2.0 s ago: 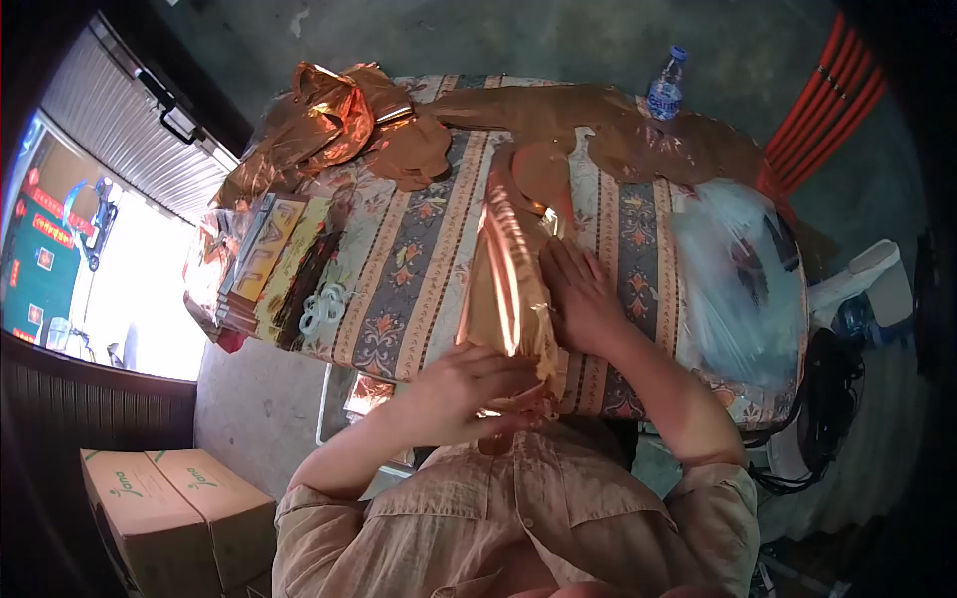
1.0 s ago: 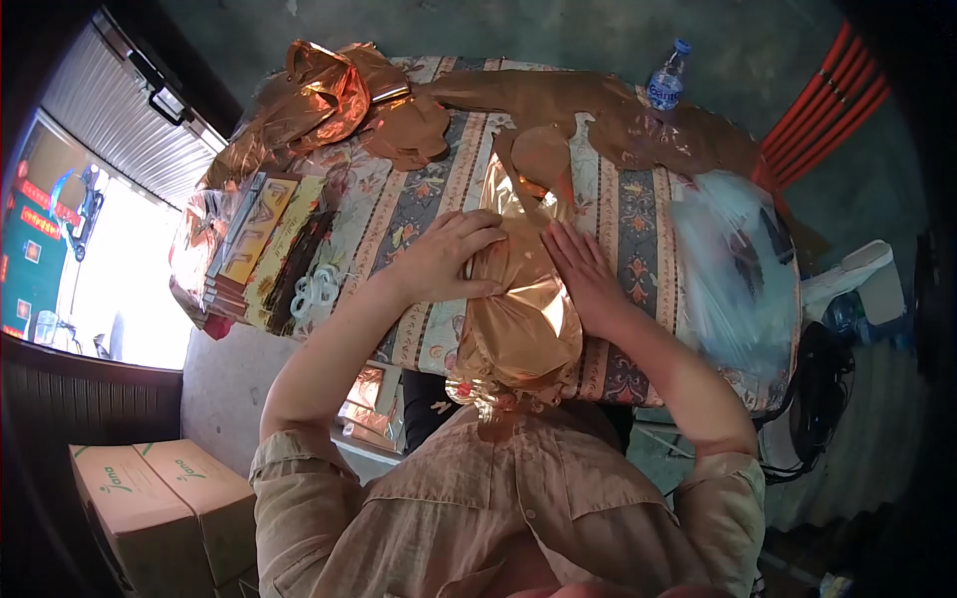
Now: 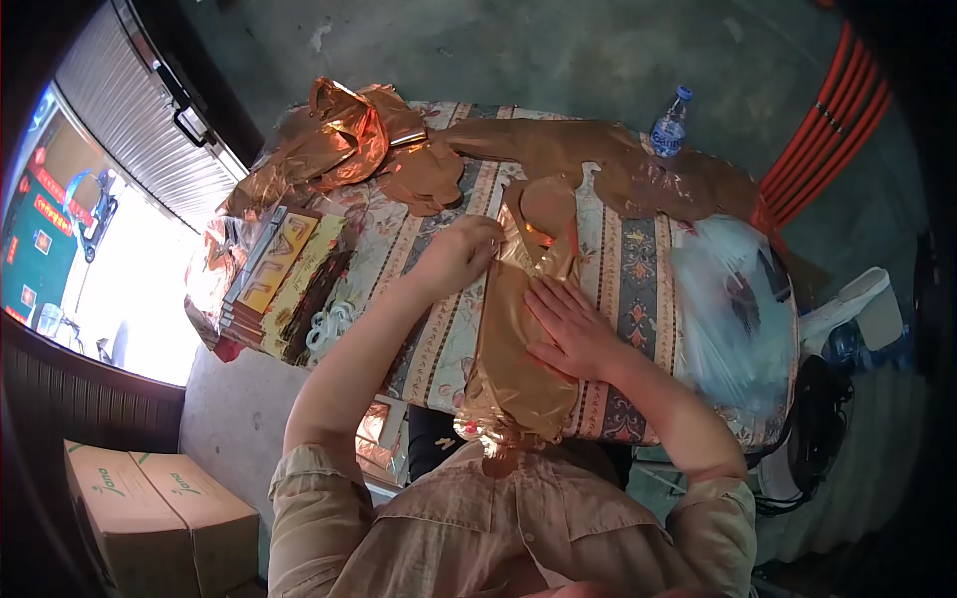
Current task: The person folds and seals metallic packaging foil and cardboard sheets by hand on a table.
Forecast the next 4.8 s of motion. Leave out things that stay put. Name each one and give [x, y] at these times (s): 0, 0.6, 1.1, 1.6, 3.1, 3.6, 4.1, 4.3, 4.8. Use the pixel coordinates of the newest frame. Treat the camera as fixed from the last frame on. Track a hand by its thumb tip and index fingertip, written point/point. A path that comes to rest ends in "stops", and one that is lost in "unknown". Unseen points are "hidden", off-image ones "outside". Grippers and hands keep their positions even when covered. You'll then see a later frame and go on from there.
gold foil balloon sheet: [526, 311] [526, 312] [526, 315] [529, 341] [532, 352] [537, 364] [538, 365] [538, 366] [538, 357]
left hand: [494, 253]/[501, 238] [500, 260]/[503, 233] [487, 323]/[498, 304] [475, 377]/[490, 350] [477, 395]/[491, 374] [471, 395]/[495, 376] [490, 397]/[505, 379] [492, 394]/[503, 379] [489, 385]/[500, 373]

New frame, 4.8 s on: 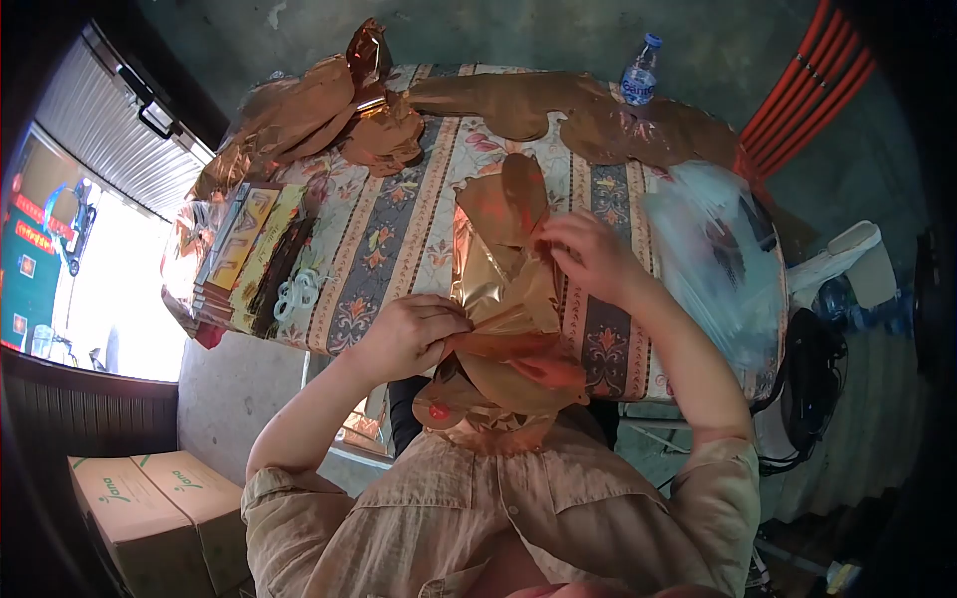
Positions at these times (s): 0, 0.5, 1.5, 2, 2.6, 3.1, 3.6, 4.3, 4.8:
gold foil balloon sheet: [505, 309] [503, 309] [497, 240] stops
left hand: [455, 341]/[466, 327] [453, 334]/[463, 320] [449, 268]/[445, 245] [433, 289]/[452, 271] [464, 289]/[449, 239] [457, 300]/[455, 247] unknown
right hand: [557, 254]/[545, 236] [537, 248]/[520, 226] [533, 268]/[552, 279] [535, 271]/[551, 281] [536, 275]/[549, 283] [536, 275]/[546, 283] [565, 250]/[557, 239] [553, 253]/[546, 236] [534, 230]/[543, 231]

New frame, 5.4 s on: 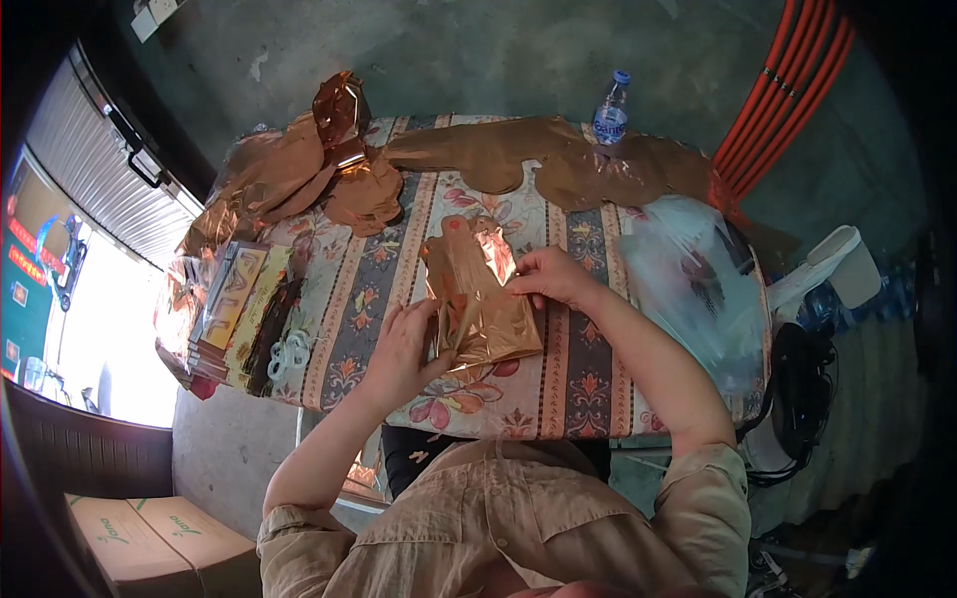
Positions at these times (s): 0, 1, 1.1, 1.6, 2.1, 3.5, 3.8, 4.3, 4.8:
left hand: [445, 357]/[437, 302] [444, 353]/[445, 318] [445, 352]/[445, 318] [444, 352]/[440, 306] [441, 348]/[433, 300] [478, 315]/[469, 266] stops
right hand: [507, 289]/[510, 288] [512, 291]/[510, 250] [511, 305]/[506, 263] unknown

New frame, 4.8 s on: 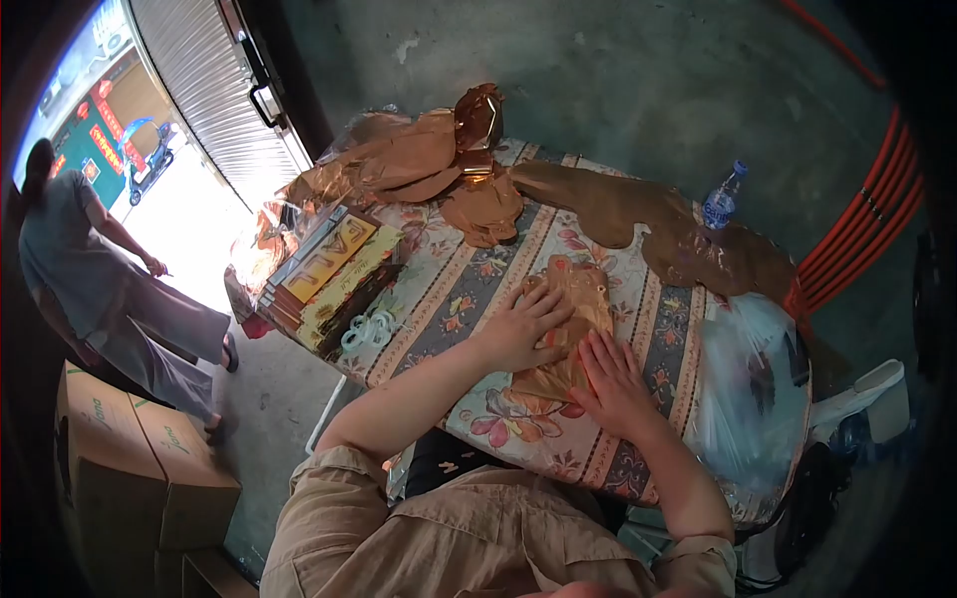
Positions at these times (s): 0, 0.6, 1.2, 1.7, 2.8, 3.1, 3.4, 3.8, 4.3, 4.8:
gold foil balloon sheet: [564, 330] [564, 332] [565, 334] [568, 360] stops
left hand: [560, 353]/[569, 303] [564, 350]/[571, 294] [526, 391]/[527, 382] [518, 414]/[515, 406] [572, 373]/[585, 339] stops
right hand: [573, 390]/[585, 341] [574, 390]/[585, 340] [576, 390]/[586, 340] [573, 416]/[590, 365] [625, 388]/[627, 357] [619, 392]/[622, 360] [610, 394]/[618, 361] [604, 372]/[611, 354] [602, 346]/[619, 325] [601, 345]/[614, 341]

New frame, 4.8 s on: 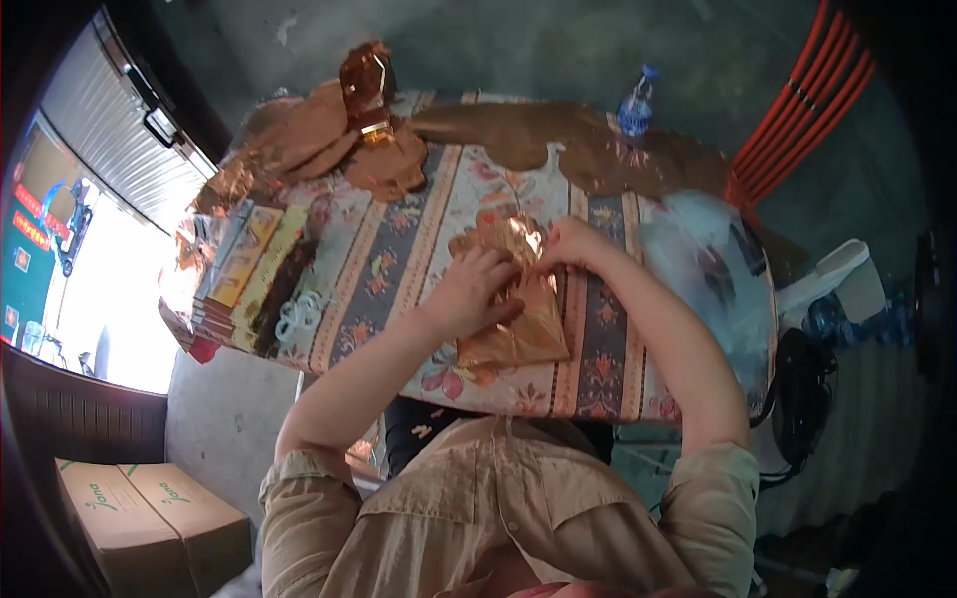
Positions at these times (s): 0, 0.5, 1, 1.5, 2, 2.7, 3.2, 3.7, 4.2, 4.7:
gold foil balloon sheet: [510, 292] [504, 290] [508, 294] [504, 293] [498, 301] [508, 324] [510, 324] [513, 325] [498, 329] [494, 326]
left hand: [513, 304]/[518, 266] [453, 231]/[448, 216] [465, 262]/[458, 259] [460, 271]/[459, 267] [456, 279]/[454, 270] [460, 306]/[479, 274] [470, 334]/[483, 311] [468, 340]/[482, 320] [468, 348]/[480, 319] [448, 349]/[462, 326]
right hand: [537, 270]/[550, 263] [538, 271]/[548, 261] [541, 264]/[549, 258] [538, 269]/[539, 260] [539, 279]/[532, 260] [544, 285]/[540, 283] [550, 276]/[542, 272] [556, 278]/[543, 256] [497, 325]/[497, 274] unknown

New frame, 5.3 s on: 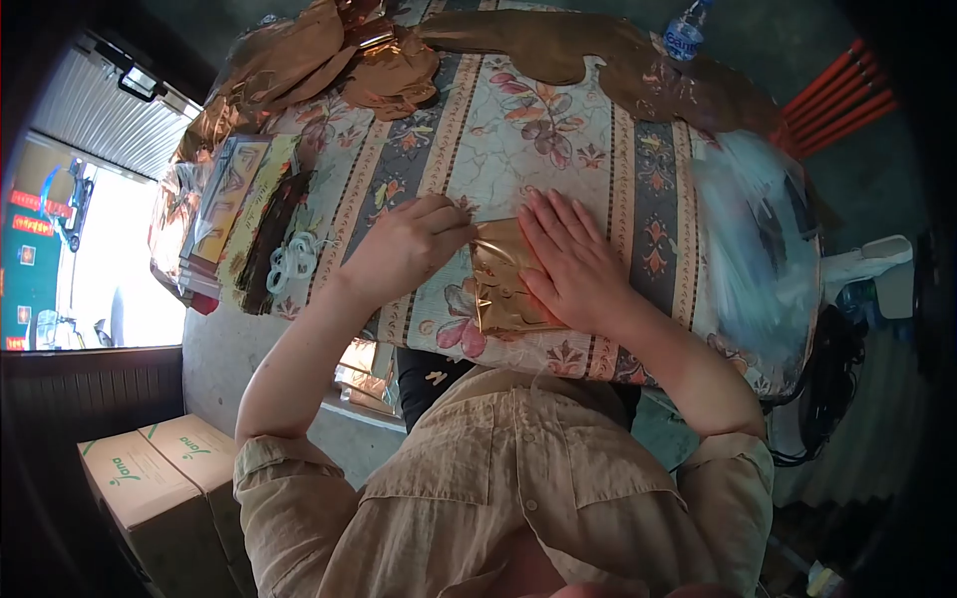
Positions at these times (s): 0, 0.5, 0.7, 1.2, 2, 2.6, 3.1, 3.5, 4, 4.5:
gold foil balloon sheet: [523, 277] [528, 278] [525, 296] [528, 359] [530, 183] [562, 181] [546, 195] [546, 198] [546, 198] [632, 136]
printed cardboard sheet: [239, 220] [239, 220] [239, 220] [239, 220] [239, 220] [239, 220] [239, 220] [238, 205] [238, 209] [322, 181]
left hand: [451, 248]/[470, 233] [476, 293]/[504, 250] [466, 315]/[499, 267] [473, 367]/[492, 341] [485, 230]/[503, 235] [352, 222]/[342, 197] [268, 202]/[260, 199] [268, 179]/[262, 184] [263, 227]/[256, 222] [213, 212]/[212, 220]

